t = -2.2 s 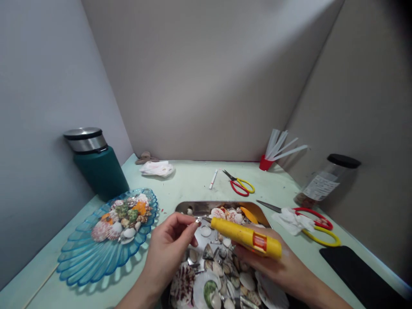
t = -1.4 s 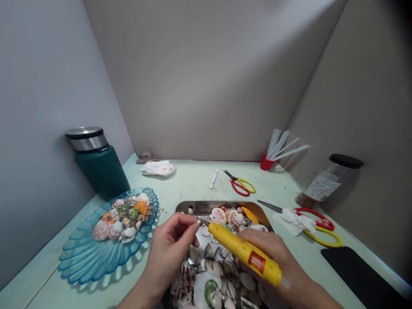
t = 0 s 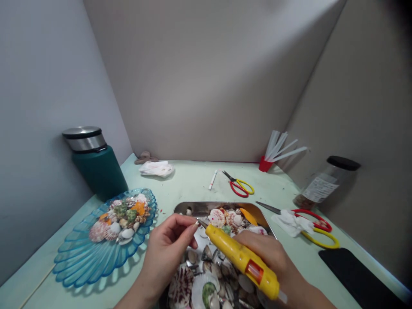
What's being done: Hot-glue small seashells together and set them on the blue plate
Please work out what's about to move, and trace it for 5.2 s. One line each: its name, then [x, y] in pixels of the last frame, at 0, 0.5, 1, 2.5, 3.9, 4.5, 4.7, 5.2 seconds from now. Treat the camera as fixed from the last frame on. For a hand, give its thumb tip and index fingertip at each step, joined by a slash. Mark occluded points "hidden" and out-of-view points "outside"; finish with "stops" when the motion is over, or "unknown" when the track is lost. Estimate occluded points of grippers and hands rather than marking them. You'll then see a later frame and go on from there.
yellow hot glue gun: [242, 260] [242, 252] [244, 252] [235, 264] [240, 245] [239, 262] [243, 248] [251, 239]
left hand: [197, 224]/[196, 226] [197, 226]/[198, 227] [195, 223]/[196, 225] [197, 223]/[196, 226] [196, 229]/[199, 231] [193, 241]/[203, 235] [193, 238]/[203, 233] [189, 244]/[201, 232]
right hand: [240, 266]/[236, 260] [241, 260]/[235, 253] [242, 259]/[236, 253] [232, 268]/[228, 252] [239, 251]/[234, 243] [238, 261]/[234, 252] [241, 253]/[236, 247] [243, 251]/[245, 253]

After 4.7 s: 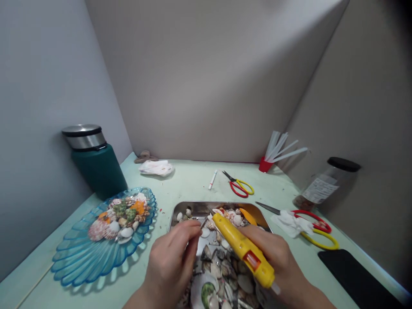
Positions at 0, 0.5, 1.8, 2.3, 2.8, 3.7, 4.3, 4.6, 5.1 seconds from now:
yellow hot glue gun: [243, 248] [252, 240] [242, 253] [232, 267] [245, 250] [240, 264] stops
small metal hair clip: [203, 222] [198, 221] [198, 221] [197, 222] [195, 219] [188, 221] [196, 224] [199, 227] [204, 231]
small gray patterned seashell: [207, 252] [207, 252] [207, 252] [207, 252] [207, 252] [210, 228] [213, 209] [213, 212] [209, 216]
left hand: [193, 238]/[203, 233] [189, 244]/[201, 231] [195, 226]/[195, 226] [198, 224]/[196, 228] [195, 221]/[191, 223] [189, 219]/[187, 221] [196, 222]/[194, 227] [197, 226]/[195, 230] [201, 233]/[200, 237]
right hand: [241, 254]/[236, 247] [243, 251]/[245, 254] [238, 259]/[233, 254] [234, 266]/[226, 252] [263, 260]/[248, 242] [210, 252]/[207, 247] [215, 203]/[216, 209] [215, 207]/[217, 214] [214, 211]/[211, 211]

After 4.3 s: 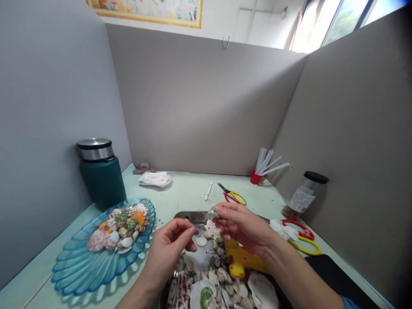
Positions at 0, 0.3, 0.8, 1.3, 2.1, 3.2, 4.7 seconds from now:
small metal hair clip: [197, 229] [199, 231] [204, 234] [202, 233] [202, 232] [201, 232] [204, 236]
small gray patterned seashell: [212, 214] [212, 216] [209, 221] [207, 228] [205, 229] [203, 230] [205, 233]
left hand: [197, 227]/[194, 232] [197, 231]/[196, 235] [202, 236]/[200, 240] [201, 233]/[200, 237] [202, 233]/[199, 239] [200, 233]/[199, 230] [197, 244]/[207, 241]
right hand: [214, 208]/[214, 215] [213, 213]/[215, 219] [213, 216]/[210, 217] [210, 223]/[207, 225] [207, 228]/[205, 226] [205, 226]/[204, 231] [206, 229]/[209, 238]

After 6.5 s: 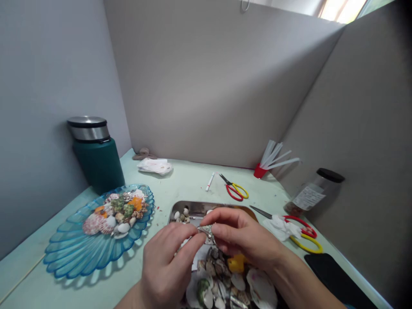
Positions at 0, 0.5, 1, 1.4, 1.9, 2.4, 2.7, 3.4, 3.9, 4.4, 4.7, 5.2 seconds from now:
small metal hair clip: [204, 233] [209, 240] [205, 227] [201, 226] [198, 223] [199, 224] [200, 229] [201, 227] [199, 224] stops
small gray patterned seashell: [207, 231] [212, 238] [209, 228] [206, 223] [204, 223] [202, 222] [202, 227] stops
left hand: [194, 241]/[206, 238] [198, 256]/[211, 249] [195, 232]/[202, 230] [200, 231]/[201, 221] [202, 228]/[203, 220] [199, 224]/[200, 219] [200, 229]/[204, 224] [201, 231]/[204, 226] [202, 225]/[201, 221] [202, 225]/[206, 223] [203, 226]/[204, 224] [202, 224]/[201, 220]
right hand: [209, 227]/[203, 226] [215, 240]/[207, 239] [209, 239]/[203, 224] [210, 230]/[207, 222] [209, 231]/[206, 225] [211, 224]/[210, 225] [211, 226]/[208, 228] [212, 229]/[208, 233] [209, 230]/[208, 234] [214, 227]/[212, 235] [213, 227]/[214, 236] [212, 227]/[208, 232]

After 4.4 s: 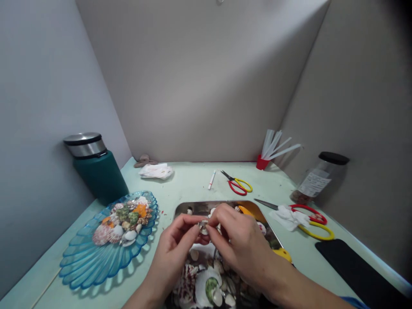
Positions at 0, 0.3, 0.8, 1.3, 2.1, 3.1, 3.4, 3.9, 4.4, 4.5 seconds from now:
left hand: [202, 225]/[206, 222] [202, 226]/[204, 223] [202, 224]/[202, 220] [201, 225]/[201, 225] [199, 223]/[200, 222] [197, 220]/[199, 224] [198, 223]/[197, 227] [199, 224]/[199, 228] [202, 231]/[205, 234] [202, 232]/[204, 234]
right hand: [213, 225]/[213, 234] [213, 225]/[214, 235] [212, 226]/[209, 231] [208, 231]/[206, 238] [208, 229]/[205, 229] [212, 227]/[207, 223] [208, 232]/[204, 220] [213, 225]/[209, 222] [214, 230]/[203, 223] [215, 229]/[205, 224]

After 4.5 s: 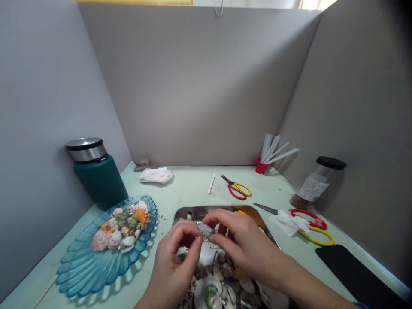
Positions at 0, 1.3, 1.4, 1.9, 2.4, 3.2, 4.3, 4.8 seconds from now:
left hand: [200, 237]/[203, 240] [199, 236]/[200, 240] [199, 236]/[199, 242] [200, 238]/[198, 243] [202, 234]/[199, 226] [206, 240]/[208, 222] [201, 238]/[208, 217] [202, 236]/[203, 229]
right hand: [214, 235]/[204, 230] [209, 236]/[200, 228] [208, 236]/[201, 229] [208, 239]/[199, 232] [208, 230]/[201, 228] [206, 229]/[203, 233] [204, 232]/[202, 237] [207, 236]/[203, 222]

